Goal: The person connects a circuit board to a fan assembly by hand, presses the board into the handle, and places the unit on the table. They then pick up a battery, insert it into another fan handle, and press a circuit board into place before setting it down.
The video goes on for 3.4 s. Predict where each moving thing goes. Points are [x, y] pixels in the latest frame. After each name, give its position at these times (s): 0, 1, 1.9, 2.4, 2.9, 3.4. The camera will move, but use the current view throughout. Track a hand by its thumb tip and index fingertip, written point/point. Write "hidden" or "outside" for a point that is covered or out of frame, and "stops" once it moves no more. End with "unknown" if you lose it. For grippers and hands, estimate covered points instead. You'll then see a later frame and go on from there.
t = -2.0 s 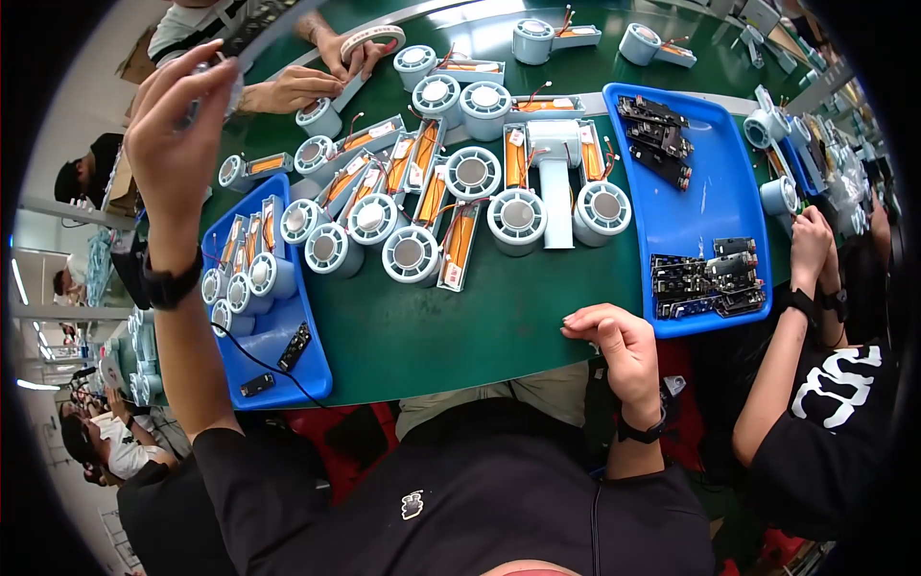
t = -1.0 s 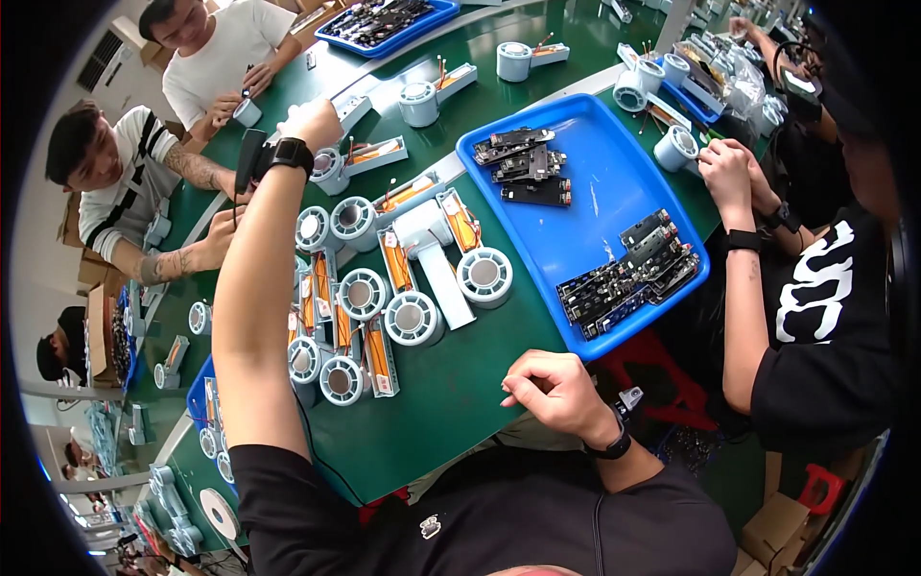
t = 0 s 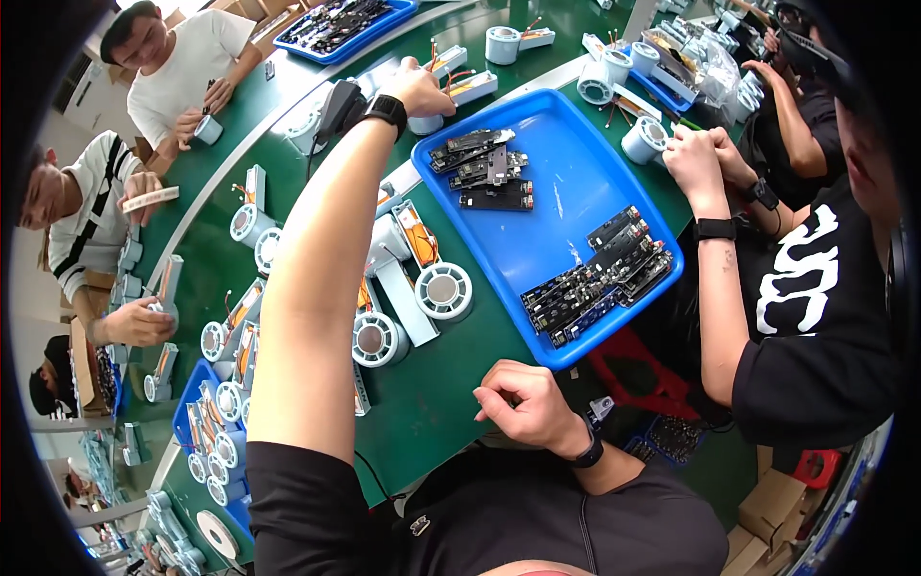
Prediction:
light blue fan with orange battery: [453, 96] [457, 443] [429, 502] [468, 515] outside [419, 559]
light blue fan with orange battery: [440, 65] [466, 373] [540, 246] [512, 245] [322, 473] [242, 503]
left hand: [449, 105]/[430, 90] [402, 469]/[404, 449] [380, 527]/[372, 514] [438, 566]/[423, 549] outside outside/[407, 572]
right hand: [480, 394]/[488, 404] [532, 439]/[479, 376] [555, 331]/[566, 307] [533, 337]/[524, 306] [341, 501]/[324, 480] [265, 497]/[262, 492]

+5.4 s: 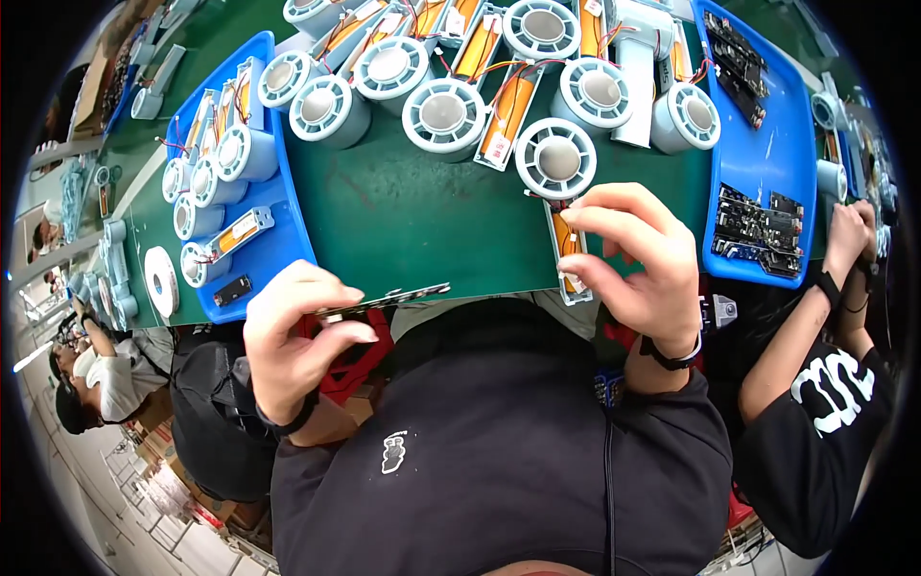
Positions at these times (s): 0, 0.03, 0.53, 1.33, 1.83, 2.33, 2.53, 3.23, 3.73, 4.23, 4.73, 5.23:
light blue fan with orange battery: [561, 202] [561, 200] [605, 194] [586, 188] [551, 180] [552, 182] [559, 182] [566, 211] [557, 200] stops
long black circuit board: [386, 300] [398, 296] [587, 215] [571, 207] [521, 227] [532, 234] [538, 240] [501, 228] [525, 233] [529, 227] [537, 235] [517, 216]
left hand: [377, 331]/[351, 300] [393, 327]/[367, 293] [587, 256]/[569, 199] [577, 229]/[581, 201] [529, 242]/[548, 208] [545, 257]/[556, 217] [543, 260]/[559, 228] [479, 228]/[508, 191] [517, 239]/[534, 207] [522, 237]/[540, 200] [534, 245]/[549, 204] [545, 241]/[567, 213]
right hand: [577, 244]/[574, 219] [578, 240]/[576, 217] [630, 200]/[631, 190] [598, 198]/[594, 176] [550, 229]/[554, 215] [546, 231]/[569, 221] [553, 232]/[594, 214] [553, 240]/[565, 223] [556, 214]/[539, 190] [556, 222]/[550, 211] [558, 225]/[551, 212] [554, 236]/[557, 216]

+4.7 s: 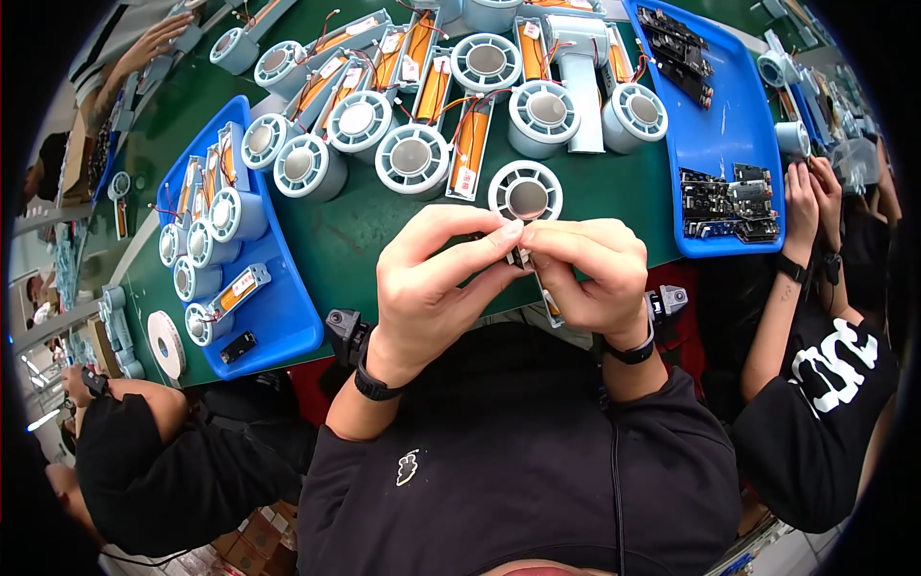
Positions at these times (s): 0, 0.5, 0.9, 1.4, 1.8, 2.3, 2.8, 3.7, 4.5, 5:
light blue fan with orange battery: [530, 213] [527, 216] [532, 225] [537, 234] [533, 229] [529, 227] [530, 227] [519, 218] [546, 217] [527, 220]
long black circuit board: [515, 256] [495, 242] [479, 232] [476, 256] [497, 251] [501, 245] [499, 234] hidden [501, 212] [481, 211]
left hand: [515, 266]/[521, 226] [524, 261]/[537, 232] [501, 248]/[467, 181] [494, 264]/[492, 211] [502, 286]/[526, 252] [519, 300]/[535, 267] [525, 293]/[547, 264] [509, 274]/[528, 254] [532, 264]/[545, 239] [515, 264]/[530, 236]
right hand: [533, 244]/[524, 234] [531, 255]/[530, 236] [534, 262]/[549, 236] [548, 261]/[546, 245] [544, 257]/[544, 241] [549, 266]/[539, 255] [552, 277]/[539, 268] [536, 282]/[522, 253] [562, 256]/[543, 239] [542, 265]/[525, 244]

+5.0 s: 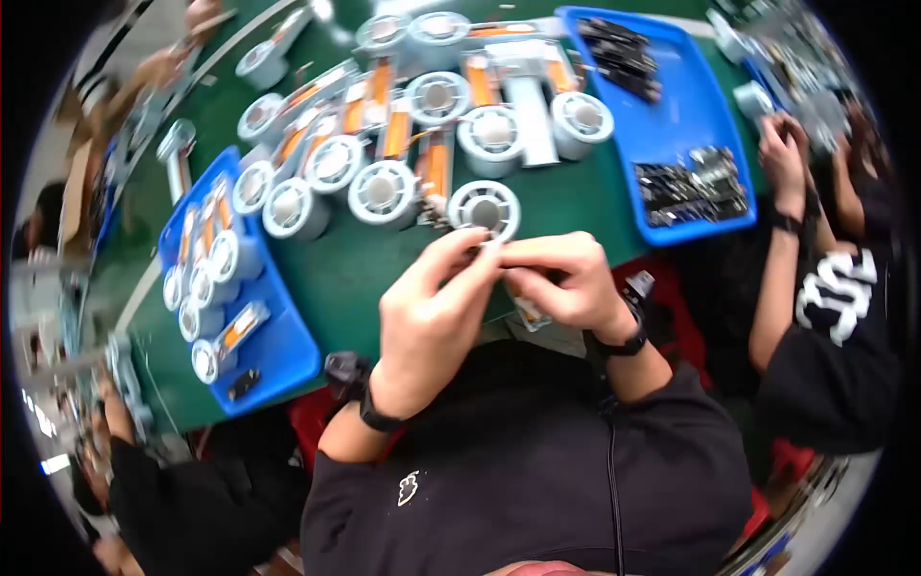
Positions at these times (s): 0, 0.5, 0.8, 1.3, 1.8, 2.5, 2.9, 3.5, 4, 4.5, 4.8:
light blue fan with orange battery: [494, 233] [493, 241] [478, 240] [515, 238] [523, 254] [516, 249] [514, 245] [515, 239] [513, 244] [527, 253] [521, 210]
long black circuit board: [449, 230] [495, 270] [493, 306] [541, 275] [557, 265] [545, 248] [541, 253] [555, 250] [540, 261] [541, 264] [558, 223]
left hand: [488, 276]/[496, 247] [466, 276]/[481, 234] [477, 275]/[448, 191] [474, 254]/[513, 200] [497, 257]/[505, 247] [500, 261]/[503, 248] [479, 266]/[495, 243] [489, 272]/[500, 254] [491, 277]/[496, 259] [497, 283]/[494, 272] [463, 225]/[460, 216]
right hand: [514, 273]/[494, 256] [517, 302]/[534, 283] [487, 325]/[519, 292] [512, 301]/[525, 281] [532, 278]/[552, 261] [539, 267]/[532, 238] [532, 270]/[527, 246] [555, 269]/[553, 233] [545, 276]/[540, 239] [558, 276]/[537, 243] [595, 235]/[559, 226]

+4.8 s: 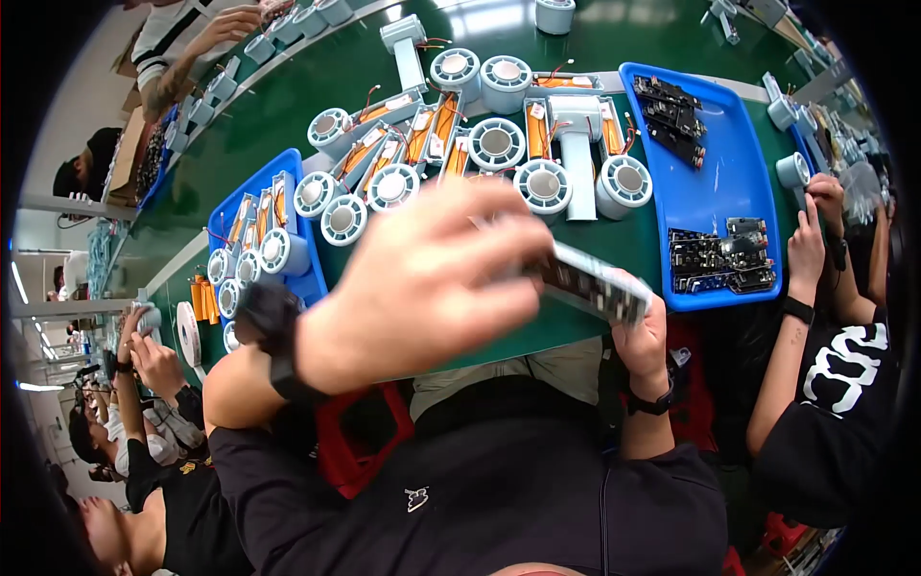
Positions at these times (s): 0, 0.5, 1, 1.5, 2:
light blue fan with orange battery: [554, 264] [355, 53] [369, 51] [514, 6] [514, 6]
long black circuit board: [583, 282] [365, 44] [379, 43] [492, 7] [492, 7]
light blue fan with loose wires: [555, 13] [555, 13] [555, 13] outside hidden
left hand: [500, 271]/[499, 262] [339, 80]/[337, 78] [349, 70]/[347, 67] [629, 32]/[619, 9] outside
right hand: [619, 294]/[588, 281] [591, 299]/[575, 293] [588, 303]/[574, 298] [566, 284]/[575, 307] [564, 290]/[577, 316]

